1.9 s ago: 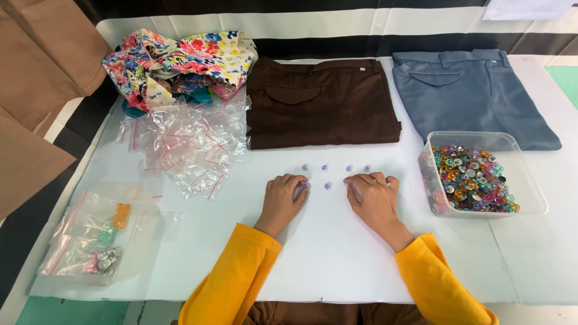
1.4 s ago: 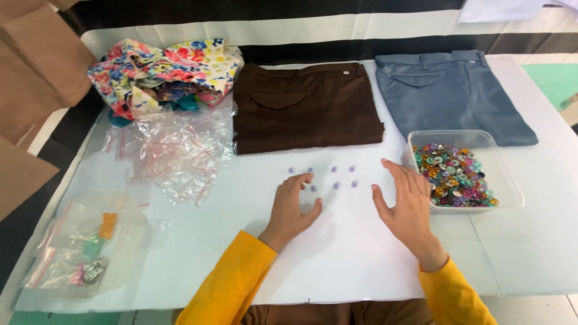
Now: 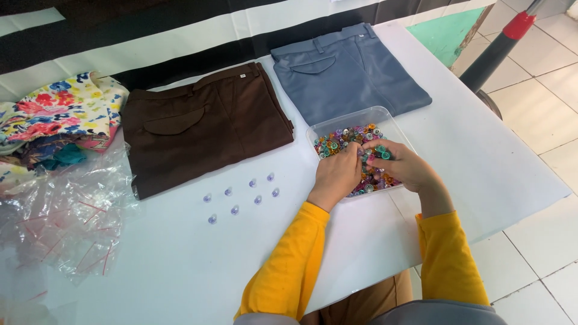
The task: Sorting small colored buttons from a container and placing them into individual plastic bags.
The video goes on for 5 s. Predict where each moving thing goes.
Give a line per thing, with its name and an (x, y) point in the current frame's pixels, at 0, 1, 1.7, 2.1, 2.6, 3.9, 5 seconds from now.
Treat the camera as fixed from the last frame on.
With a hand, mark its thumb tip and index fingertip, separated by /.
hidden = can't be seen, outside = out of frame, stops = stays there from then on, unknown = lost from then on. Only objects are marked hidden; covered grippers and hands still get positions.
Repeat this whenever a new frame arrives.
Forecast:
translucent purple button: hidden hidden hidden hidden hidden (233, 217) (176, 209)
left hand: (358, 160)/(357, 154) (363, 158)/(360, 149) (363, 156)/(362, 151) (361, 152)/(360, 146) (350, 154)/(351, 151) (201, 222)/(202, 216) (191, 230)/(190, 221)
right hand: (373, 163)/(367, 150) (372, 156)/(368, 147) (380, 151)/(372, 138) (380, 151)/(372, 136) (353, 176)/(353, 162) (235, 219)/(225, 215) (196, 195)/(191, 193)

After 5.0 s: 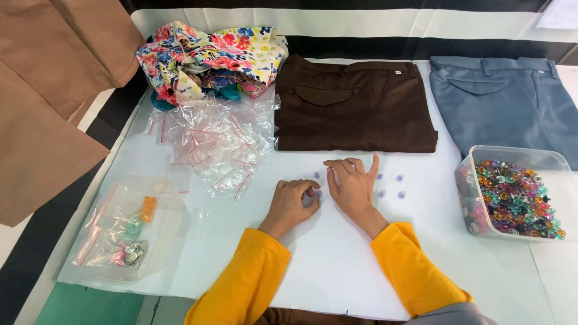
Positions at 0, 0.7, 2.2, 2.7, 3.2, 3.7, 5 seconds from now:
small clear zip bag: hidden hidden (245, 215) (346, 193) (350, 175) (355, 192) (351, 187)
left hand: (318, 198)/(318, 190) (306, 199)/(306, 185) (252, 232)/(256, 220) (327, 197)/(334, 183) (333, 174)/(331, 168) (364, 206)/(365, 165) (363, 199)/(356, 163)
right hand: (332, 169)/(328, 165) (314, 189)/(306, 184) (262, 214)/(262, 215) (352, 209)/(369, 190) (374, 189)/(382, 181) (373, 187)/(380, 177) (358, 195)/(356, 183)

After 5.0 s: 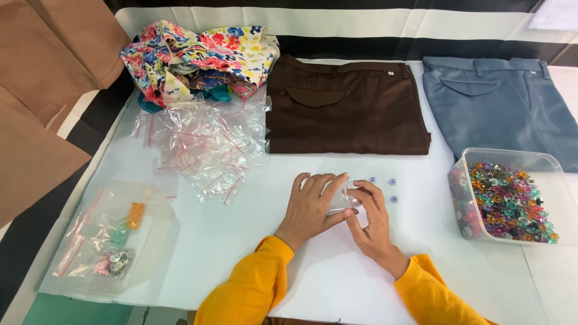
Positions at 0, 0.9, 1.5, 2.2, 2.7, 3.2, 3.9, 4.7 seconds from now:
small clear zip bag: (341, 198) (286, 158) (298, 165) (329, 187) (324, 184) (280, 172) (292, 168) (327, 186)
translucent purple button: (304, 180) (304, 180) (319, 197) hidden hidden hidden hidden hidden
left hand: (354, 211)/(346, 173) (302, 168)/(279, 138) (314, 175)/(293, 142) (343, 202)/(332, 166) (339, 194)/(323, 160) (264, 158)/(279, 144) (282, 162)/(302, 147) (341, 196)/(332, 164)
right hand: (348, 206)/(346, 194) (303, 196)/(295, 175) (320, 199)/(321, 190) (346, 179)/(339, 164) (338, 192)/(344, 162) (321, 207)/(309, 182) (328, 193)/(320, 185) (336, 180)/(335, 174)

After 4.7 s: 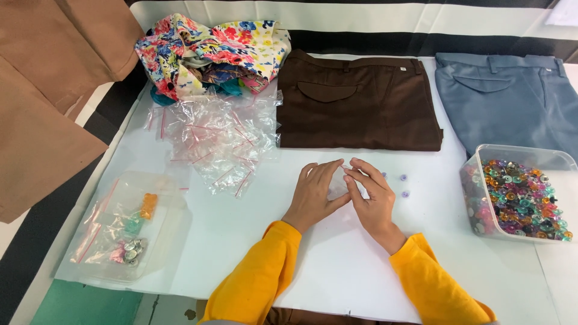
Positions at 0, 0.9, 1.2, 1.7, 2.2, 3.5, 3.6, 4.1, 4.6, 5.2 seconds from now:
small clear zip bag: (338, 182) (318, 166) (325, 173) (371, 191) (369, 186) (335, 176) (340, 178) (368, 188) (367, 189) (362, 181)
translucent purple button: (385, 194) (385, 194) (385, 194) hidden hidden hidden (392, 173) (379, 183) hidden hidden
left hand: (351, 193)/(343, 160) (330, 171)/(315, 141) (337, 180)/(324, 150) (383, 200)/(380, 169) (381, 192)/(375, 164) (323, 156)/(356, 157) (334, 163)/(359, 159) (377, 201)/(375, 167) (377, 200)/(376, 169) (373, 191)/(364, 159)
right hand: (348, 176)/(347, 170) (359, 198)/(346, 175) (357, 202)/(348, 197) (387, 185)/(389, 176) (386, 185)/(385, 178) (381, 185)/(387, 175) (391, 180)/(397, 172) (380, 187)/(383, 181) (382, 187)/(379, 179) (391, 188)/(386, 163)

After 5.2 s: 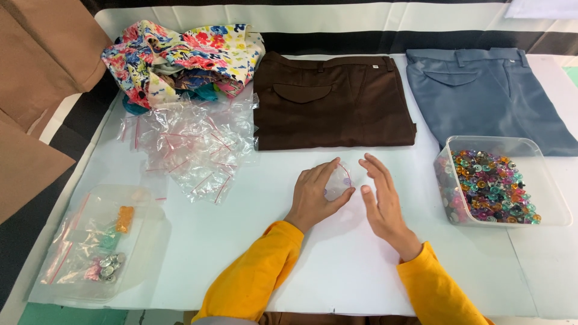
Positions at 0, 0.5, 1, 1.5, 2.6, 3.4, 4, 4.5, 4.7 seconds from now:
small clear zip bag: (339, 181) (306, 163) (332, 177) (344, 188) (367, 169) (359, 177) (353, 175) (359, 168) (356, 170)
left hand: (351, 190)/(339, 158) (319, 164)/(300, 139) (344, 184)/(332, 153) (354, 196)/(350, 166) (352, 193)/(352, 180) (350, 191)/(351, 188) (349, 188)/(349, 190) (346, 181)/(350, 184) (348, 189)/(348, 188)
right hand: (365, 185)/(360, 161) (380, 196)/(369, 177) (354, 188)/(354, 179) (357, 190)/(358, 168) (375, 175)/(369, 175) (356, 183)/(353, 186) (361, 182)/(355, 181) (371, 180)/(362, 178) (370, 181)/(361, 178)

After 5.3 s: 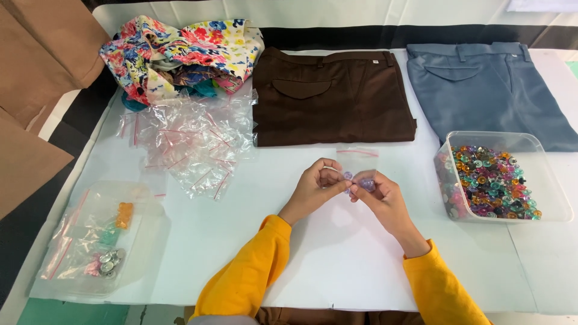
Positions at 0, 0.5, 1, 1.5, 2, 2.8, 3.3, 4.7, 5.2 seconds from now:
small clear zip bag: (357, 172) (357, 162) (365, 174) (370, 170) (366, 171) (341, 174) (338, 183) (342, 180) (343, 182)
left hand: (350, 186)/(343, 172) (348, 178)/(348, 181) (350, 193)/(350, 187) (350, 197)/(352, 187) (353, 199)/(351, 179) (326, 191)/(329, 184) (331, 190)/(333, 189) (333, 194)/(334, 191) (336, 199)/(334, 194)

